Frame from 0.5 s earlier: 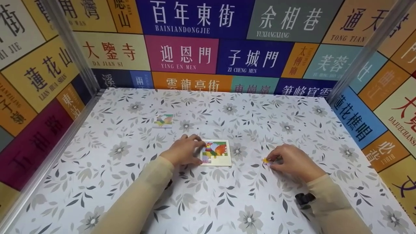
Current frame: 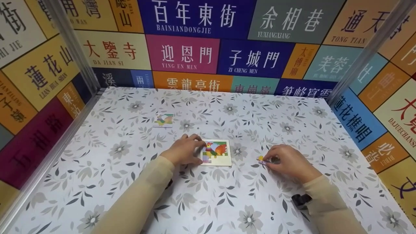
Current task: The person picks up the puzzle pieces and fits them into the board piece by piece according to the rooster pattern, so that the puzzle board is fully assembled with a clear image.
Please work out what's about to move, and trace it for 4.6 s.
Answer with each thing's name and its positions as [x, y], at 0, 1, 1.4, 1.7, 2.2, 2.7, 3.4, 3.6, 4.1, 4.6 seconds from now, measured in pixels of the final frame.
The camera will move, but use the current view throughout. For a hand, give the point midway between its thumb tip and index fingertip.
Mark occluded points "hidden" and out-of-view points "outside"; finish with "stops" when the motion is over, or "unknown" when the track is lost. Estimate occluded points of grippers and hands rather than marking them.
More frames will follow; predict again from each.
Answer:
yellow and purple puzzle piece: [261, 160] [248, 159] [244, 159] [241, 159] [234, 159] [226, 157] [215, 158] stops
right hand: [268, 160] [254, 160] [251, 160] [248, 160] [241, 159] [233, 158] [222, 159] stops

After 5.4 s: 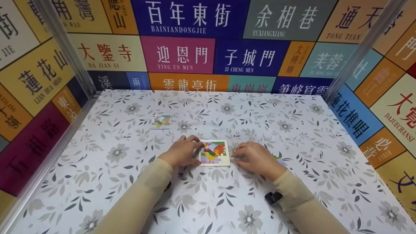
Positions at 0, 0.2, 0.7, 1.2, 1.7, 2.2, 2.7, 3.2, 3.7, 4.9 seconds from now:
green and purple puzzle piece: [278, 158] [278, 158] [278, 158] [278, 158] [278, 158] [278, 158] [278, 161] [277, 161] [271, 161] [258, 157]
right hand: [238, 157] [242, 157] [253, 153] [265, 153] [273, 154] [280, 158] [284, 160] [283, 161] [277, 159] [264, 157]

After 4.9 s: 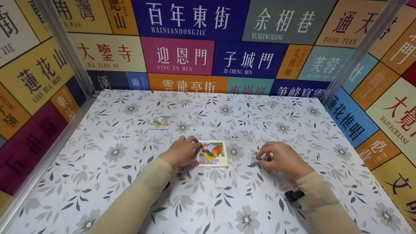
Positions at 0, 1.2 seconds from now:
green and purple puzzle piece: [255, 158] [226, 158]
right hand: [261, 158] [233, 158]

